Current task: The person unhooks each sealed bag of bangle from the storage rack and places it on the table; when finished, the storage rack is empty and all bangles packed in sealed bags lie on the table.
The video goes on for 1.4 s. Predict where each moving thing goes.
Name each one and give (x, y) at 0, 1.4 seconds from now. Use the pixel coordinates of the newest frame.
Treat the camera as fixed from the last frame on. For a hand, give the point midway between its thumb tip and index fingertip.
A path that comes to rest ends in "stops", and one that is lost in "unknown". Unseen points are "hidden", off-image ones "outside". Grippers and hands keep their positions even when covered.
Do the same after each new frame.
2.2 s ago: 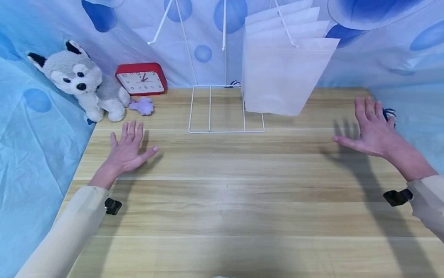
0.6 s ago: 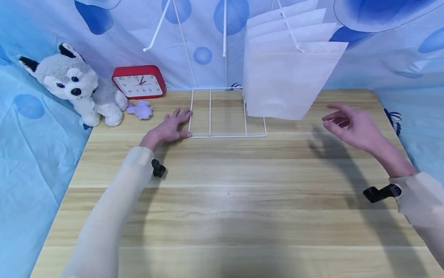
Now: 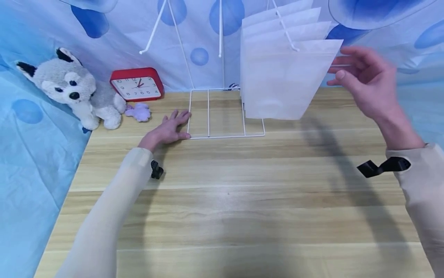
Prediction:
right hand: (337, 63) (307, 43)

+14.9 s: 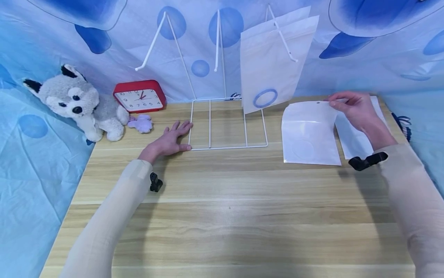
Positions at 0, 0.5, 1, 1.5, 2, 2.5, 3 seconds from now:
right hand: (327, 100) (321, 99) (317, 99) (314, 96) (312, 93) (325, 83) (321, 53)

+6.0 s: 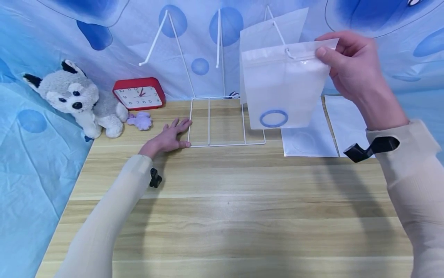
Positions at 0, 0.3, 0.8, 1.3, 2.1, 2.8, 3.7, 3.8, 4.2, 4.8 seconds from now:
sealed bag with blue bangle: (283, 86) (286, 91) (292, 95) (286, 125) (269, 198) (261, 186) stops
right hand: (315, 42) (320, 51) (330, 54) (324, 93) (300, 166) (275, 147) (269, 148) stops

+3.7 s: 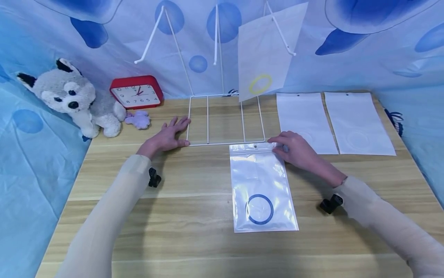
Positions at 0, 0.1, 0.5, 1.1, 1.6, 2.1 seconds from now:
right hand: (269, 146) (268, 147) (268, 147) (267, 146) (282, 117) (305, 41)

